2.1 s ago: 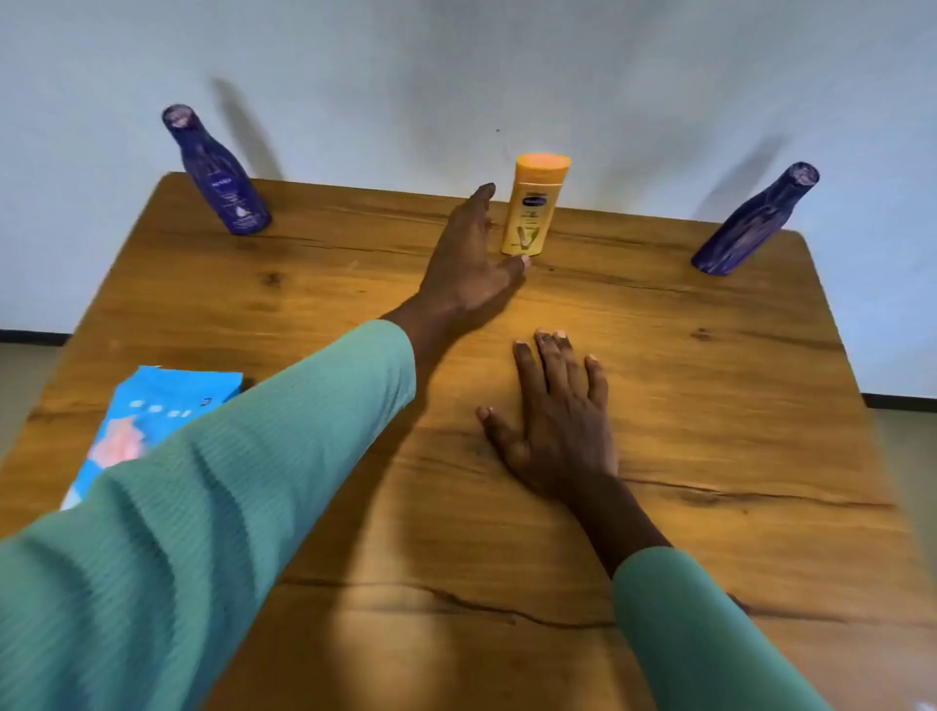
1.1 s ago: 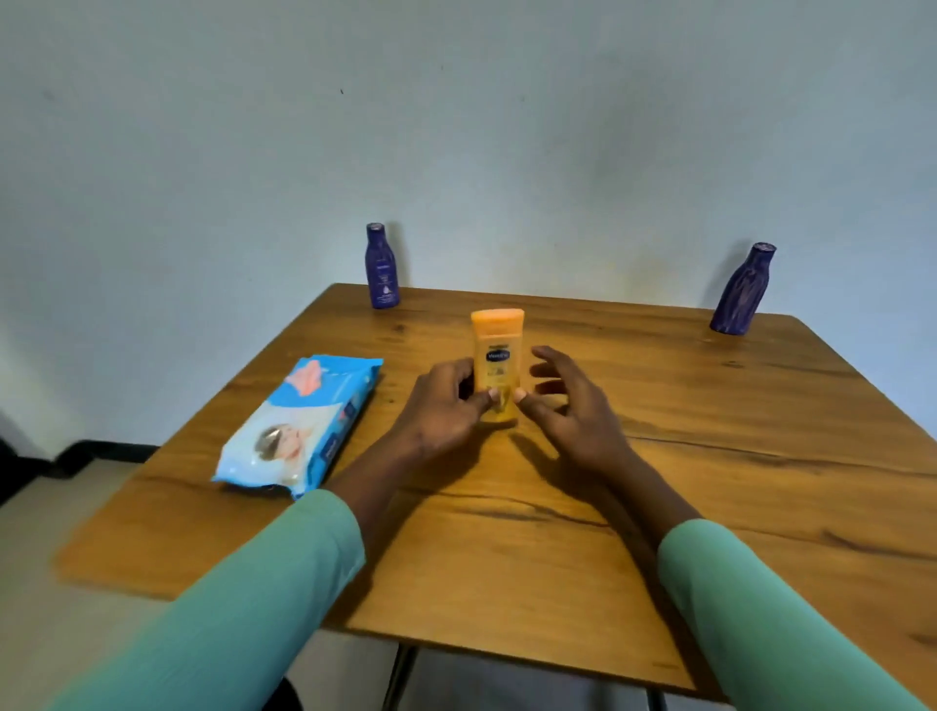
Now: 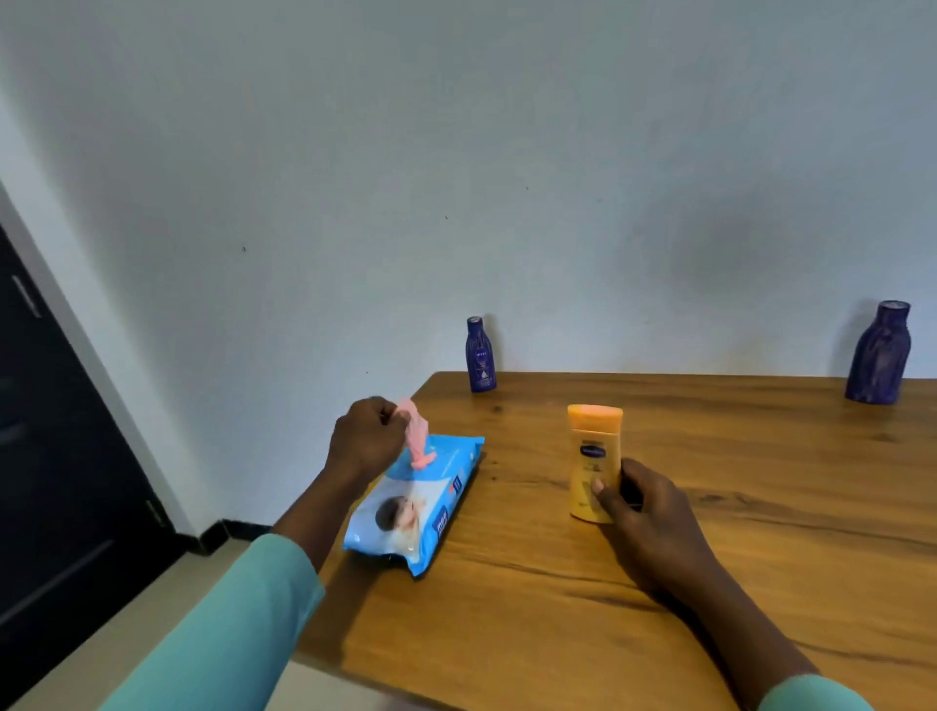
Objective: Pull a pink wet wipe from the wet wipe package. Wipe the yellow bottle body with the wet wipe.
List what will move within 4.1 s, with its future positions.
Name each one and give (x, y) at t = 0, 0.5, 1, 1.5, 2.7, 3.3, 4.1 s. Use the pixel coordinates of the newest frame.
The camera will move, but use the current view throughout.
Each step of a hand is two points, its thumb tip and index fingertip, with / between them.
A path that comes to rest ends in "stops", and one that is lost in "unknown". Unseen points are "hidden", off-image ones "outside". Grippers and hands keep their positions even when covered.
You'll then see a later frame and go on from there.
yellow lotion bottle: (594, 463) (587, 426) (617, 419) (611, 424) (615, 430) (620, 419) (637, 420)
pink wet wipe: (414, 432) (502, 330) (600, 383) (580, 385) (586, 409) (582, 395) (596, 389)
left hand: (402, 407)/(400, 421) (498, 335)/(502, 328) (594, 383)/(593, 372) (568, 385)/(571, 368) (582, 383)/(573, 375) (586, 393)/(579, 385) (600, 400)/(595, 377)
right hand: (596, 482)/(593, 464) (592, 436)/(585, 420) (622, 414)/(609, 398) (617, 420)/(610, 400) (610, 429)/(613, 403) (620, 418)/(622, 397) (641, 410)/(642, 393)

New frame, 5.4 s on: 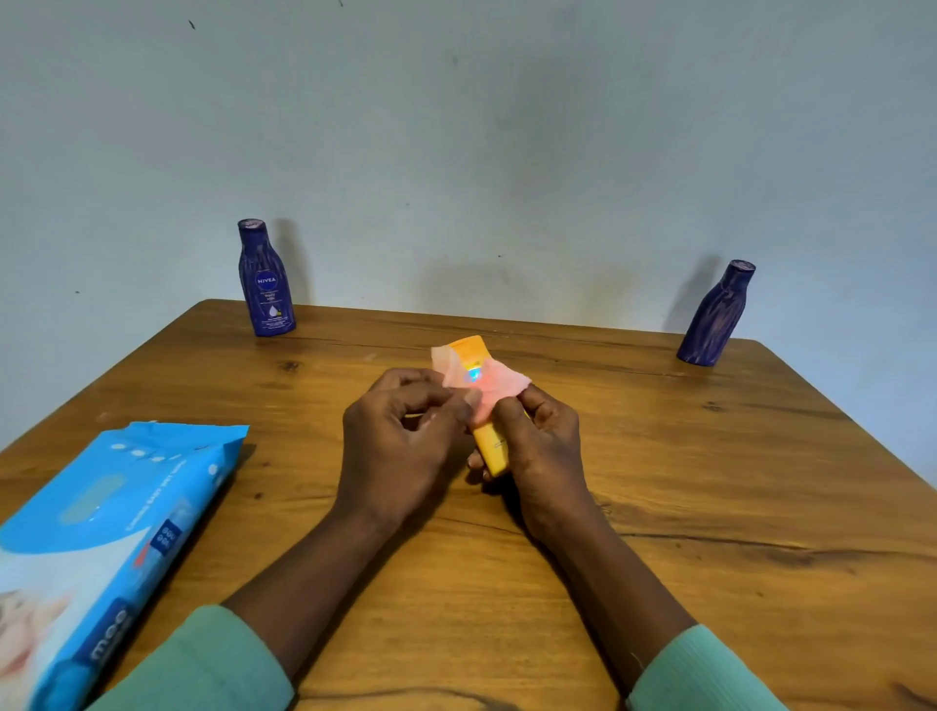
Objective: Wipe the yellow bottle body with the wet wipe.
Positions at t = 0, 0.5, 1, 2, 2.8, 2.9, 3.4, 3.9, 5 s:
yellow lotion bottle: (486, 402) (484, 400) (476, 402) (461, 433) (459, 433) (473, 423) (502, 397) (482, 388) (480, 393)
pink wet wipe: (480, 384) (436, 397) (424, 390) (455, 401) (430, 415) (485, 416) (503, 399) (496, 407) (501, 386)
left hand: (464, 396)/(460, 388) (427, 383)/(435, 364) (430, 374)/(420, 355) (451, 396)/(458, 372) (437, 392)/(441, 364) (480, 429)/(493, 400) (484, 426)/(501, 388) (478, 400)/(484, 375) (484, 414)/(504, 385)
right hand: (491, 396)/(478, 381) (491, 398)/(493, 362) (482, 400)/(484, 365) (460, 433)/(450, 403) (474, 419)/(460, 412) (496, 394)/(475, 417) (547, 380)/(497, 404) (514, 375)/(466, 394) (536, 368)/(449, 414)

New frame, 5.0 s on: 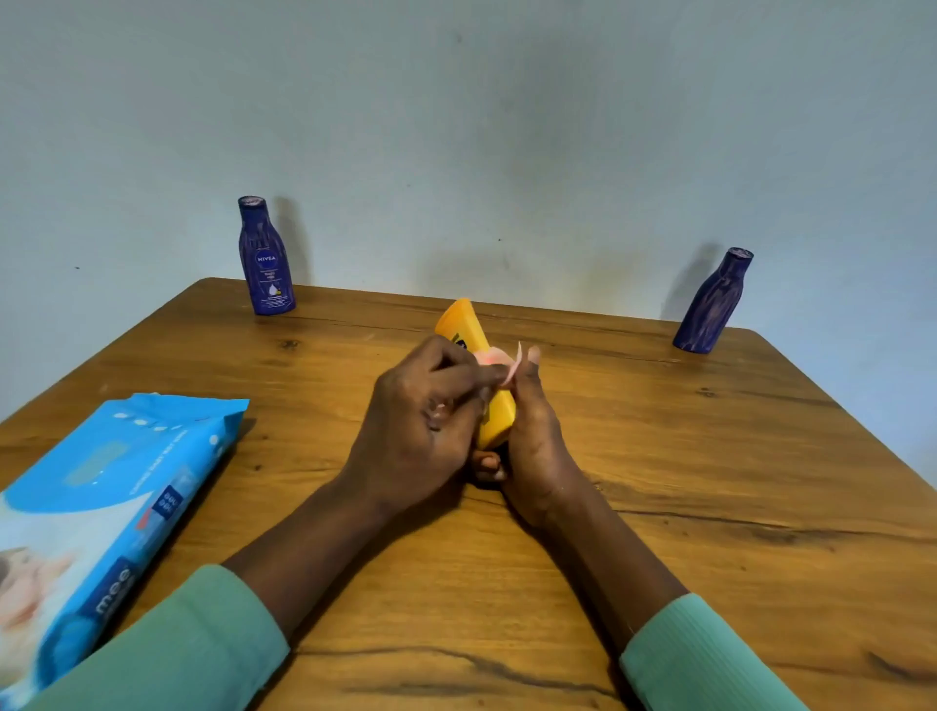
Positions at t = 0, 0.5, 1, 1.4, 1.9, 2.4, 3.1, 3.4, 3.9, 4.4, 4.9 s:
yellow lotion bottle: (477, 372) (484, 369) (501, 357) (454, 386) (499, 370) (465, 381) (534, 376) (535, 385) (539, 385) (505, 378) (502, 390)
pink wet wipe: (498, 365) (459, 397) (504, 406) (420, 365) (502, 407) (457, 367) (532, 414) (479, 415) (493, 420) (492, 432) (487, 411)
left hand: (481, 392)/(501, 364) (456, 378)/(462, 353) (499, 398)/(507, 366) (407, 324)/(395, 293) (488, 414)/(498, 386) (453, 371)/(452, 349) (527, 418)/(524, 396) (483, 379)/(477, 370) (492, 395)/(484, 385) (489, 394)/(497, 375) (477, 375)/(480, 335)
right hand: (533, 349)/(446, 393) (521, 345)/(446, 385) (513, 348)/(473, 386) (459, 364)/(437, 376) (498, 362)/(474, 372) (476, 363)/(452, 377) (508, 362)/(502, 377) (519, 367)/(512, 378) (525, 366)/(509, 381) (509, 372)/(476, 371) (511, 360)/(461, 369)

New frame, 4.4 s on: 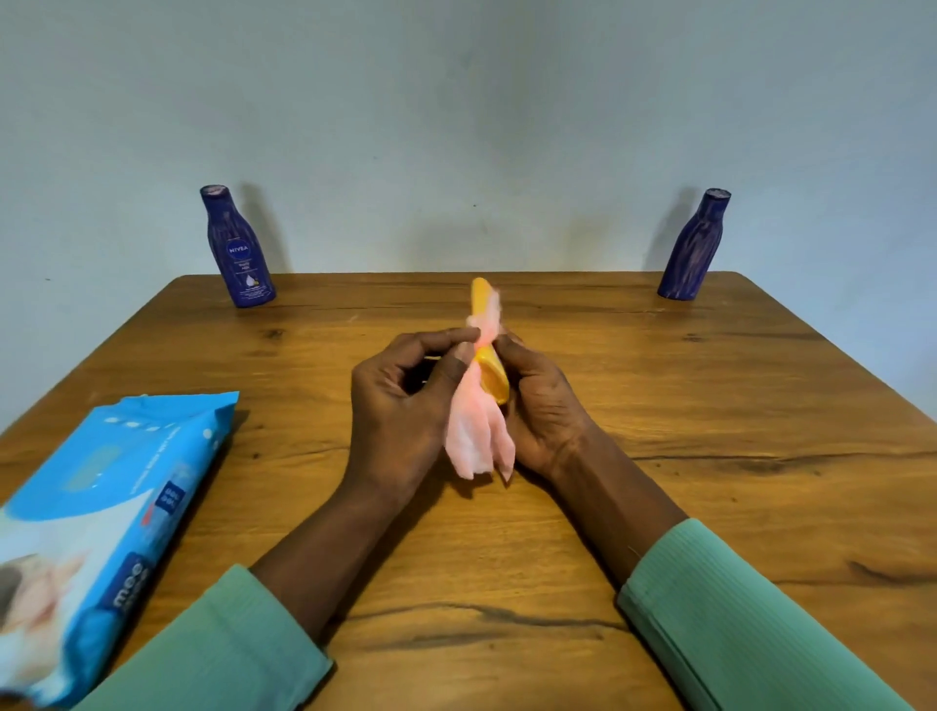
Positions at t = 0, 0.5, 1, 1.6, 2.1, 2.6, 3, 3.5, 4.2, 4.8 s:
yellow lotion bottle: (488, 342) (485, 353) (472, 342) (504, 335) (473, 341) (464, 339) (460, 339) (443, 353) (427, 343) (418, 353)
pink wet wipe: (477, 396) (471, 375) (481, 327) (504, 336) (434, 308) (398, 303) (433, 295) (409, 291) (371, 301) (352, 331)
left hand: (471, 358)/(478, 339) (459, 340)/(458, 300) (489, 361)/(490, 333) (503, 355)/(497, 342) (456, 318)/(446, 316) (420, 297)/(410, 300) (452, 290)/(439, 290) (423, 268)/(408, 267) (376, 275)/(381, 274) (373, 303)/(376, 316)
right hand: (492, 335)/(458, 338) (491, 321)/(442, 336) (493, 335)/(445, 340) (523, 316)/(468, 333) (511, 320)/(450, 325) (507, 311)/(435, 330) (483, 305)/(423, 326) (458, 313)/(403, 356) (425, 352)/(418, 316) (408, 381)/(415, 310)

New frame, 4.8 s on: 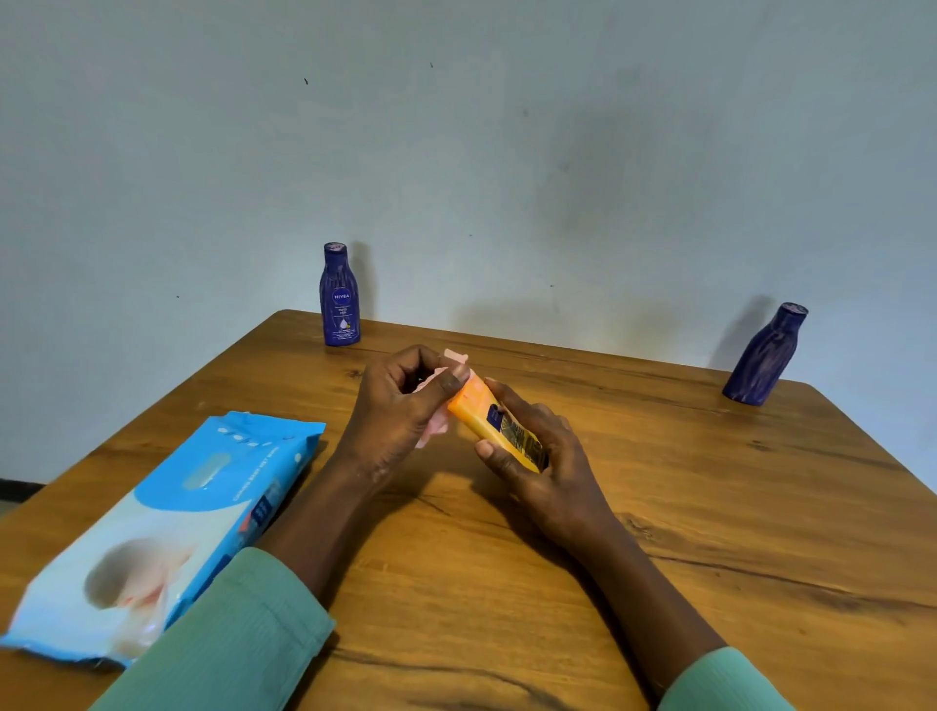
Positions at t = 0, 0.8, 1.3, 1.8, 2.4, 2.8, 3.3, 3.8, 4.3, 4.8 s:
yellow lotion bottle: (493, 419) (482, 433) (494, 439) (482, 452) (491, 453) (513, 457) (518, 479) (501, 458) (518, 442) (523, 450)
pink wet wipe: (441, 391) (444, 371) (460, 406) (458, 399) (465, 406) (498, 433) (500, 451) (527, 430) (543, 438) (504, 441)
left hand: (463, 370)/(463, 381) (440, 369)/(446, 365) (479, 398)/(477, 385) (466, 405)/(464, 395) (473, 411)/(470, 401) (500, 453)/(502, 437) (526, 470)/(528, 454) (557, 442)/(556, 437) (570, 438)/(571, 434) (521, 440)/(518, 429)
right hand: (481, 444)/(496, 380) (467, 454)/(478, 393) (482, 454)/(512, 395) (475, 466)/(502, 412) (486, 480)/(518, 419) (500, 486)/(533, 445) (501, 507)/(523, 459) (522, 489)/(531, 463) (526, 477)/(535, 418) (527, 495)/(534, 418)

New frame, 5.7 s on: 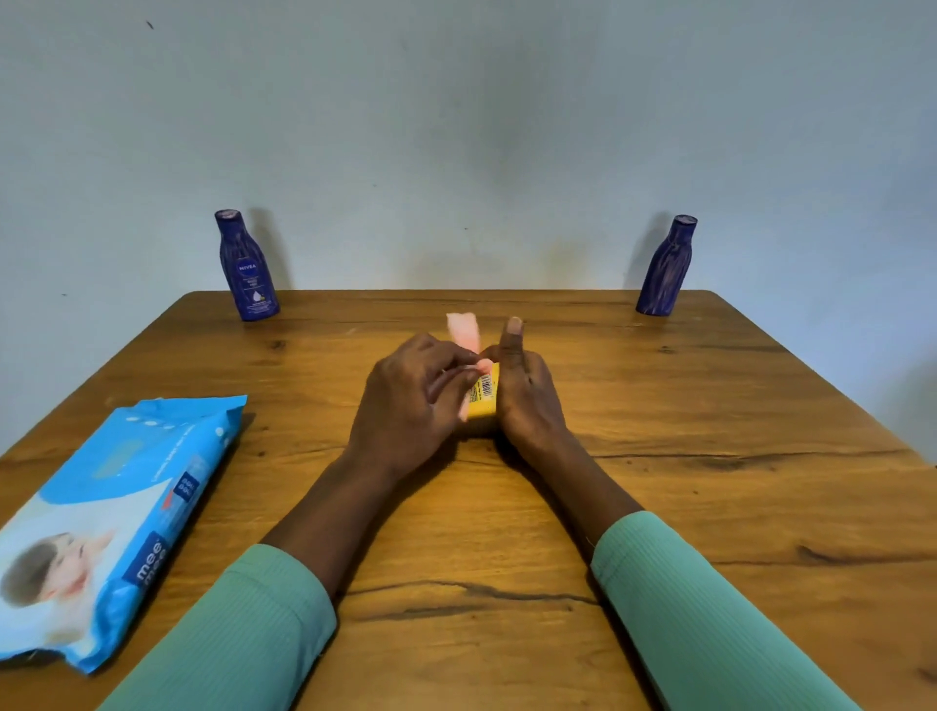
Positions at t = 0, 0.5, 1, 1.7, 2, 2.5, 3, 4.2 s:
yellow lotion bottle: (474, 393) (478, 397) (468, 389) (439, 378) (450, 379) (438, 367) (442, 379) (426, 379)
pink wet wipe: (467, 349) (460, 357) (437, 366) (389, 369) (426, 368) (390, 356) (437, 360) (390, 378)
left hand: (474, 378)/(477, 363) (462, 380)/(464, 366) (451, 375)/(450, 359) (385, 362)/(377, 348) (439, 377)/(434, 358) (386, 351)/(378, 323) (450, 373)/(454, 357) (400, 364)/(395, 360)
right hand: (506, 320)/(471, 370) (489, 343)/(479, 379) (489, 341)/(486, 371) (479, 340)/(482, 345) (488, 338)/(490, 350) (440, 379)/(464, 361) (443, 398)/(447, 374) (424, 404)/(451, 357)

